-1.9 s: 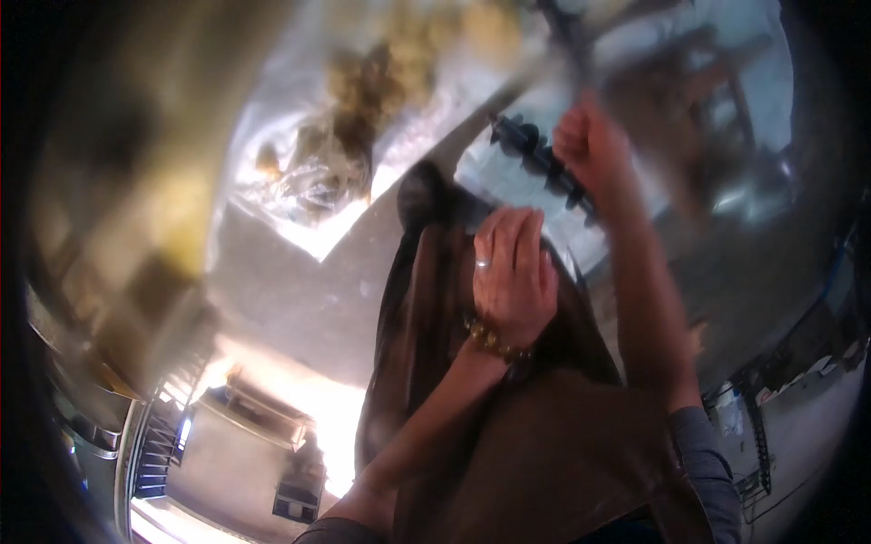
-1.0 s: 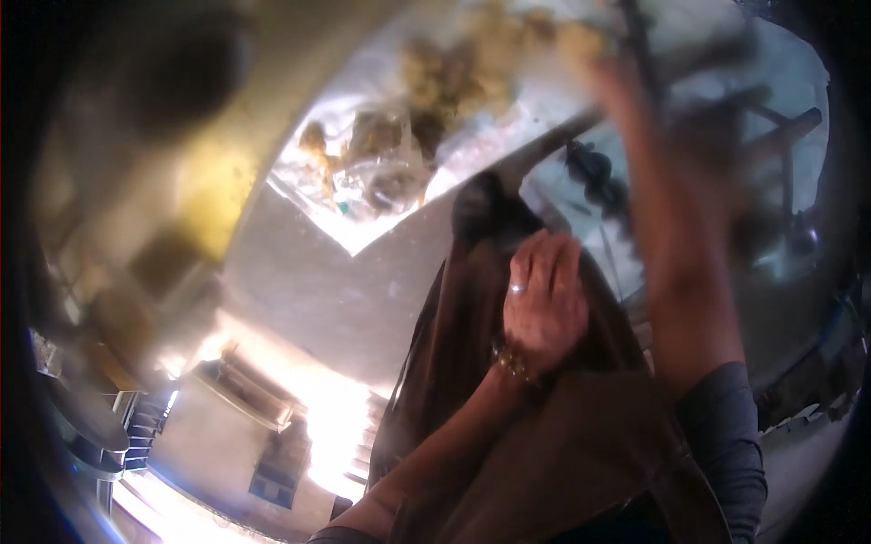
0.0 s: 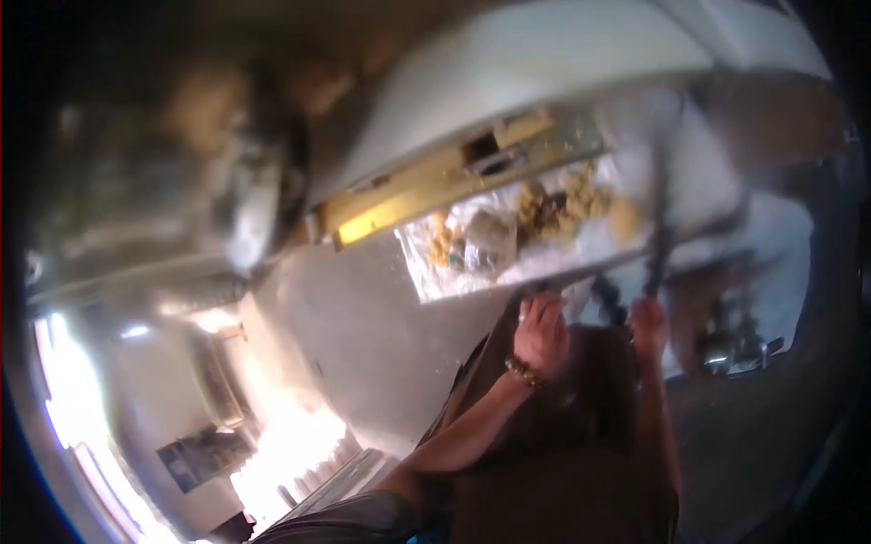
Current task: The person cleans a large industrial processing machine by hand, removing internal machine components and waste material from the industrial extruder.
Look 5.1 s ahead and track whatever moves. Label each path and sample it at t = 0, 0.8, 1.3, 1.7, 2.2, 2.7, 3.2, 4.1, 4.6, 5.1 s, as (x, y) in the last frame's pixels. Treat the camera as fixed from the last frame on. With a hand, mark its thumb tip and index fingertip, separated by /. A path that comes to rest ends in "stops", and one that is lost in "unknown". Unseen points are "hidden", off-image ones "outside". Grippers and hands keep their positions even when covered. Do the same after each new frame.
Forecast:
left hand: (562, 322)/(565, 300) (148, 405)/(127, 389) (132, 398)/(119, 383) (156, 432)/(143, 417) (139, 416)/(125, 402) (145, 425)/(132, 410) (151, 428)/(137, 415) (153, 419)/(140, 404) stops

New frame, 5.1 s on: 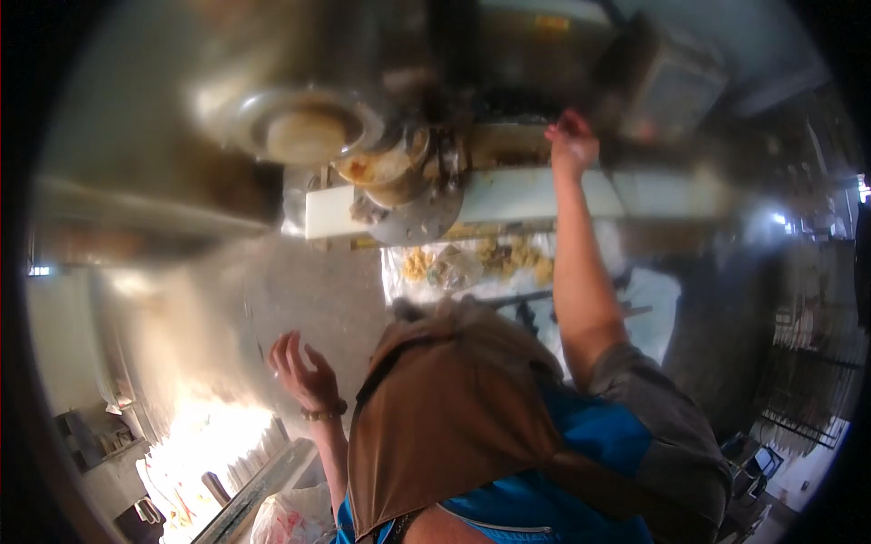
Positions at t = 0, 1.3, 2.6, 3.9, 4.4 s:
left hand: (304, 348)/(295, 333) (306, 364)/(299, 350) (324, 325)/(323, 312) (268, 232)/(236, 197) (323, 62)/(301, 2)
right hand: (559, 121)/(564, 112) (490, 118)/(493, 98) (579, 207)/(577, 203) (524, 108)/(529, 97) (509, 78)/(516, 60)

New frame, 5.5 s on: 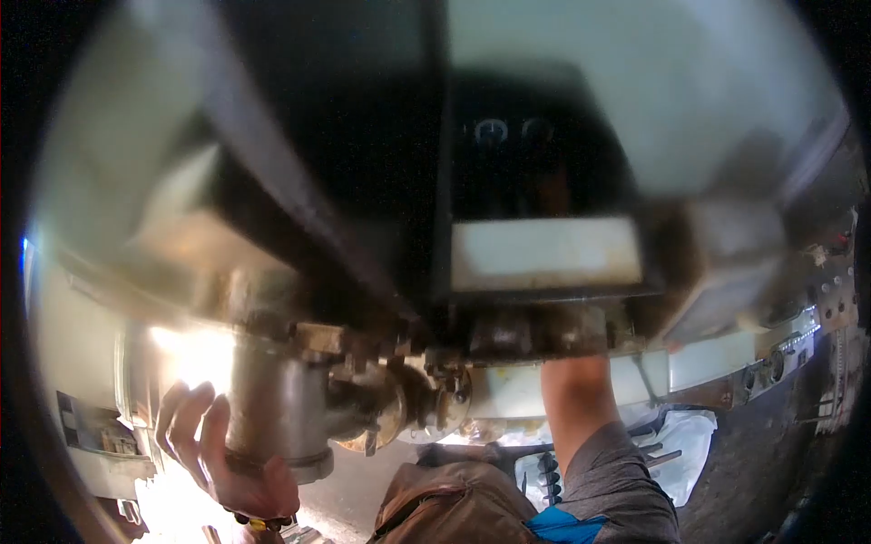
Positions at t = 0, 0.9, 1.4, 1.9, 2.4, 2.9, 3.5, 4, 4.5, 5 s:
left hand: (269, 451)/(210, 394) (250, 435)/(239, 391) (260, 433)/(249, 393) (265, 425)/(252, 391) (259, 423)/(251, 387) (252, 416)/(246, 385) (258, 420)/(230, 387) (262, 422)/(232, 384) (269, 410)/(244, 379) (270, 408)/(250, 383)
right hand: (523, 189)/(532, 166) (503, 165)/(509, 142) (476, 166)/(477, 144) (483, 159)/(483, 134) (494, 159)/(496, 136) (493, 161)/(494, 140) (484, 158)/(486, 128) (492, 168)/(495, 138) (489, 175)/(494, 144) (479, 171)/(485, 143)

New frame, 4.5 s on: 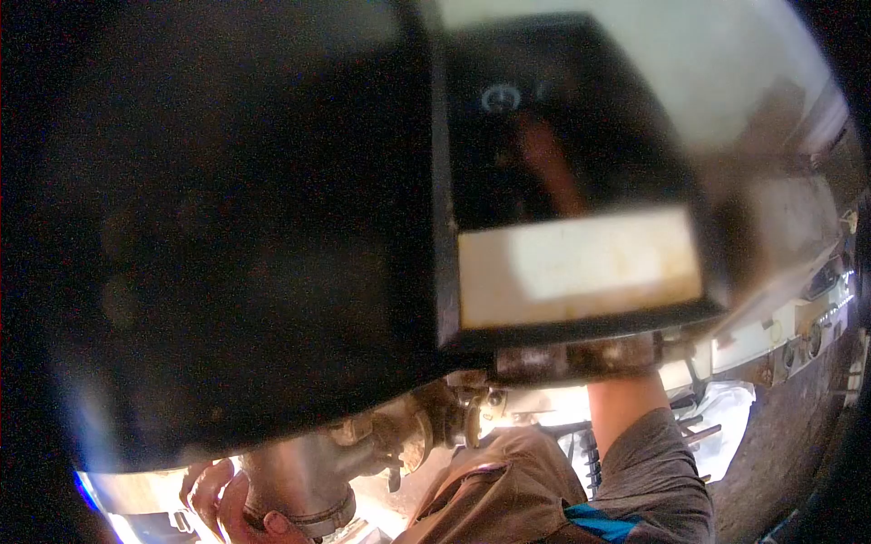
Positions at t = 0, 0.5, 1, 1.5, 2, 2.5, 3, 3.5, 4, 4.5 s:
small clump of dough residue: hidden hidden hidden hidden hidden hidden hidden (547, 382) (545, 384) (536, 398)
left hand: (265, 497)/(235, 467) (266, 494)/(241, 472) (247, 506)/(235, 492) outside (539, 426)/(548, 394) (506, 375)/(551, 363) (526, 363)/(548, 357) (534, 365)/(545, 360) stops
right hand: (504, 150)/(505, 115) (492, 148)/(494, 115) (530, 200)/(537, 161) (554, 277)/(561, 236) (548, 333)/(541, 311) (547, 360)/(528, 350) (538, 395)/(525, 390) (541, 394)/(526, 381) (551, 415)/(538, 400) (538, 420)/(529, 408)

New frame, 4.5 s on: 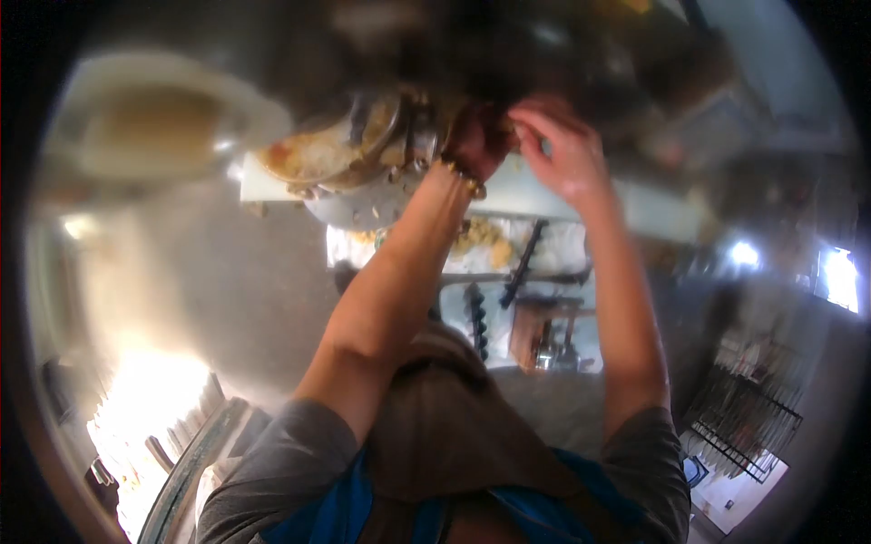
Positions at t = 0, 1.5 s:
right hand: (525, 128)/(518, 109) (510, 99)/(513, 82)

